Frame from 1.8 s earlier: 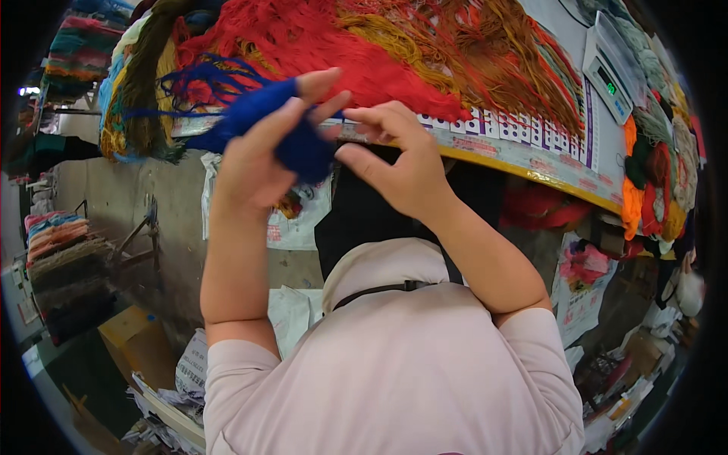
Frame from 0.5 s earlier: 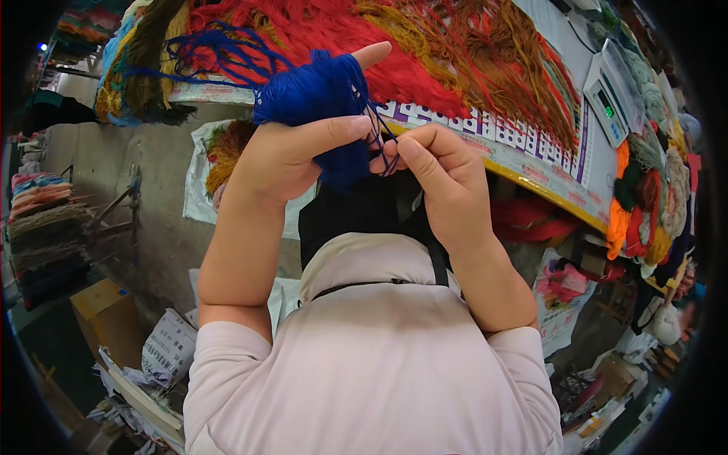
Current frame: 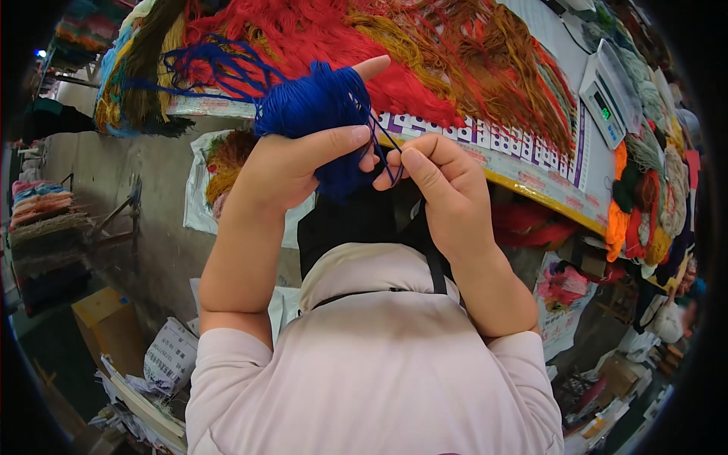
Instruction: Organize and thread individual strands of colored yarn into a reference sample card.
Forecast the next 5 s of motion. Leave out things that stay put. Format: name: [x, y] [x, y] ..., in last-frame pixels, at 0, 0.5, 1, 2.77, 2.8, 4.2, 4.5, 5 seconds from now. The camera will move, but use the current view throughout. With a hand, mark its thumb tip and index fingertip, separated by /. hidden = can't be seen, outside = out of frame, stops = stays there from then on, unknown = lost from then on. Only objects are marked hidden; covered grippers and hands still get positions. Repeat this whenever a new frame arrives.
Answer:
blue yarn bundle: [315, 106] [327, 108] [223, 138] [329, 107] [313, 103] [310, 98] [332, 115] [341, 112]
blue yarn strand: [390, 148] [404, 141] [596, 261] [416, 128] [411, 126] hidden hidden hidden
blue yarn strand: hidden hidden hidden hidden hidden hidden [390, 140] [410, 171]
left hand: [370, 140]/[374, 70] [383, 139]/[391, 79] [163, 107]/[165, 105] [363, 106]/[362, 109] [346, 99]/[348, 97] [339, 85]/[370, 82] [360, 106]/[400, 102] [405, 160]/[398, 70]
right hand: [413, 152]/[394, 160] [397, 160]/[394, 155] [667, 308]/[669, 298] [414, 131]/[410, 120] [414, 132]/[409, 120] [368, 150]/[377, 116] [399, 160]/[388, 160] [423, 171]/[392, 171]

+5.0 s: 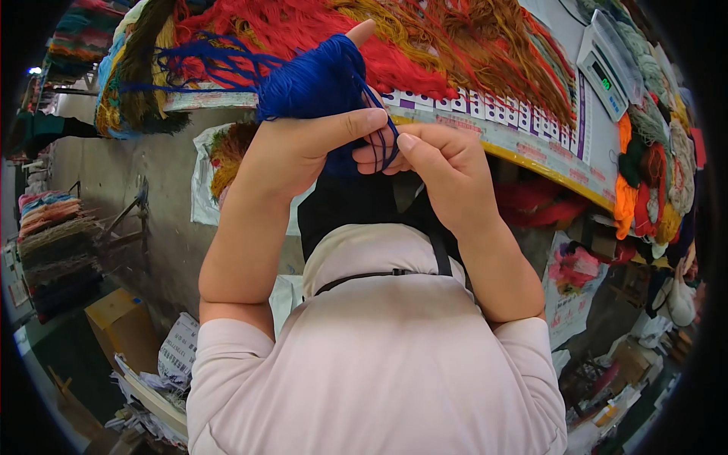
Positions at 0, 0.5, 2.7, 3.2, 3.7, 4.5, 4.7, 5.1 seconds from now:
blue yarn bundle: [315, 84] [316, 83] [371, 128] [267, 139] [306, 102] [341, 102] [342, 103] [332, 100]
blue yarn strand: [390, 136] [385, 132] [419, 152] [637, 182] [626, 140] [483, 104] [481, 105] [463, 106]
left hand: [380, 123]/[370, 41] [377, 113]/[373, 35] [392, 150]/[388, 155] [226, 98]/[220, 113] [346, 103]/[355, 87] [387, 111]/[381, 128] [385, 114]/[380, 127] [372, 101]/[371, 117]
right hand: [404, 136]/[373, 139] [397, 142]/[379, 138] [440, 156]/[443, 161] [652, 204]/[648, 205] [628, 141]/[615, 127] [404, 102]/[405, 101] [401, 107]/[404, 107] [405, 115]/[401, 103]

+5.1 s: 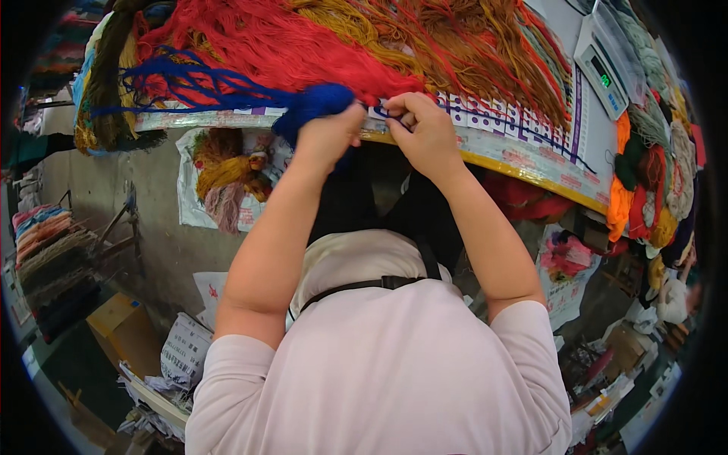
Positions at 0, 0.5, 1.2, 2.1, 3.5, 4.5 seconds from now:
blue yarn bundle: [309, 107] [304, 92] [168, 112] [246, 154] [247, 153] [181, 164]
blue yarn strand: [455, 110] [388, 104] [300, 101] hidden hidden hidden
blue yarn strand: hidden hidden hidden [330, 202] [337, 174] [640, 258]
left hand: [353, 105]/[353, 123] [352, 103]/[352, 93] [151, 71]/[155, 59] [309, 176]/[320, 93] [326, 204]/[305, 66] [103, 150]/[103, 148]
right hand: [390, 120]/[386, 108] [390, 107]/[394, 99] [389, 115]/[392, 110] [349, 195]/[327, 197] [350, 201]/[340, 195] [678, 277]/[678, 269]

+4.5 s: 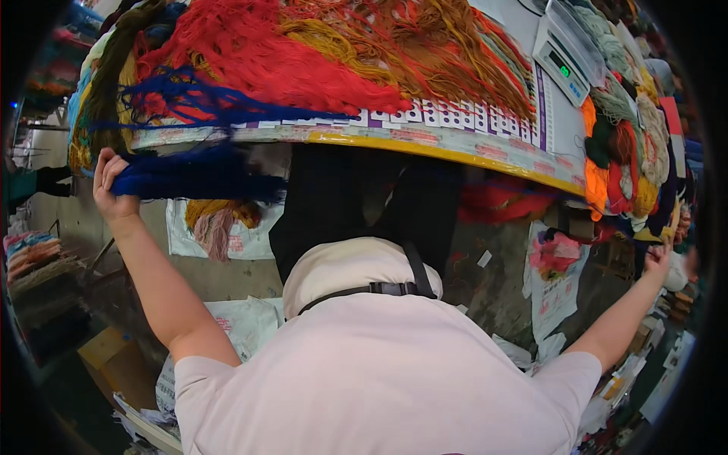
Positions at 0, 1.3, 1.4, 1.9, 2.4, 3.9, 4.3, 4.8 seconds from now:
blue yarn bundle: [176, 175] [317, 120] [315, 120] [295, 116] [236, 105] [257, 124] [260, 120] [251, 116]
blue yarn strand: [626, 233] [448, 112] [448, 114] [378, 119] [328, 109] hidden hidden hidden
blue yarn strand: hidden hidden hidden hidden hidden [339, 163] [344, 148] [332, 139]
left hand: [102, 156]/[102, 153] [372, 121]/[374, 132] [373, 121]/[375, 132] [295, 89]/[301, 85] [255, 78]/[249, 78] [319, 139]/[316, 78] [324, 132]/[320, 79] [314, 124]/[301, 65]
right hand: [667, 240]/[665, 233] [385, 126]/[383, 121] [389, 128]/[383, 121] [387, 125]/[390, 121] [385, 125]/[388, 114] [353, 161]/[336, 163] [328, 165]/[325, 152] [337, 155]/[333, 149]

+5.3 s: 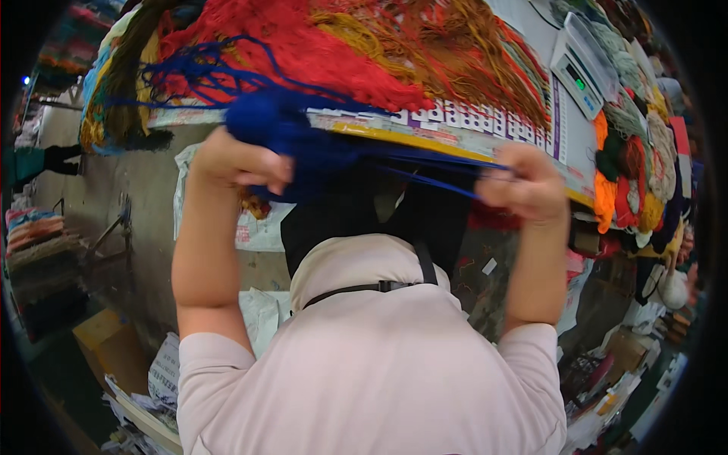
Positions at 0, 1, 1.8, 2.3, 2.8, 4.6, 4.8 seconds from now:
blue yarn bundle: [279, 131] [347, 119] [352, 118] [322, 112] [343, 104] [333, 111] [325, 114]
blue yarn strand: [438, 171] [513, 128] [493, 129] [382, 110] [393, 113] hidden hidden
left hand: [268, 167]/[289, 152] [418, 119]/[417, 126] [408, 123]/[408, 141] [314, 81]/[323, 83] [340, 80]/[349, 79] [360, 102]/[395, 99] [357, 102]/[387, 90]
right hand: [512, 199]/[501, 177] [444, 106]/[438, 107] [422, 128]/[420, 122] [424, 130]/[426, 122] [429, 127]/[432, 119] [383, 149]/[378, 143] [397, 151]/[382, 152]

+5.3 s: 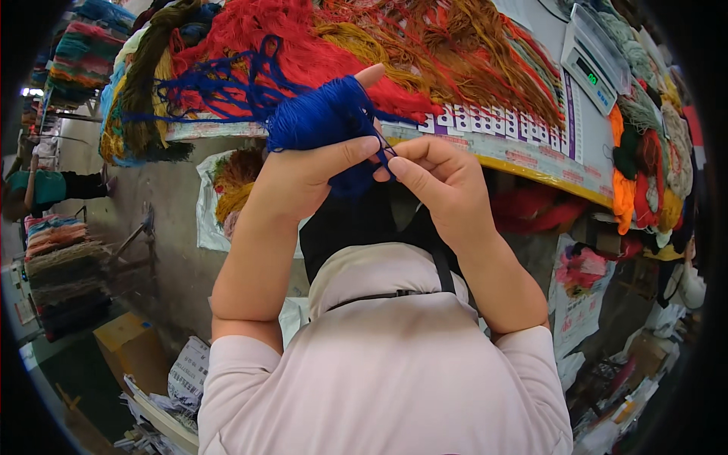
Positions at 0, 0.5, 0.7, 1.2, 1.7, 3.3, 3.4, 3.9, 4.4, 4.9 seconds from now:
blue yarn bundle: [322, 116] [317, 113] [318, 109] [234, 150] [311, 115] [369, 104] [359, 99] [199, 103] [383, 115] [361, 114]
blue yarn strand: [384, 154] [387, 139] [393, 134] [533, 214] [555, 147] [431, 120] [425, 120] [359, 96] hidden hidden
left hand: [379, 146]/[370, 79] [374, 140]/[370, 75] [360, 132]/[375, 75] [142, 118]/[139, 126] [385, 96]/[401, 95] [411, 109]/[404, 113] [397, 102]/[390, 113] [181, 54]/[180, 50] [408, 119]/[432, 118] [421, 133]/[401, 76]
right hand: [398, 162]/[386, 159] [403, 159]/[398, 151] [407, 156]/[400, 150] [647, 253]/[647, 257] [532, 121]/[522, 115] [445, 126]/[448, 118] [445, 128]/[447, 120] [445, 123]/[448, 122] [414, 153]/[409, 140] [435, 150]/[415, 157]

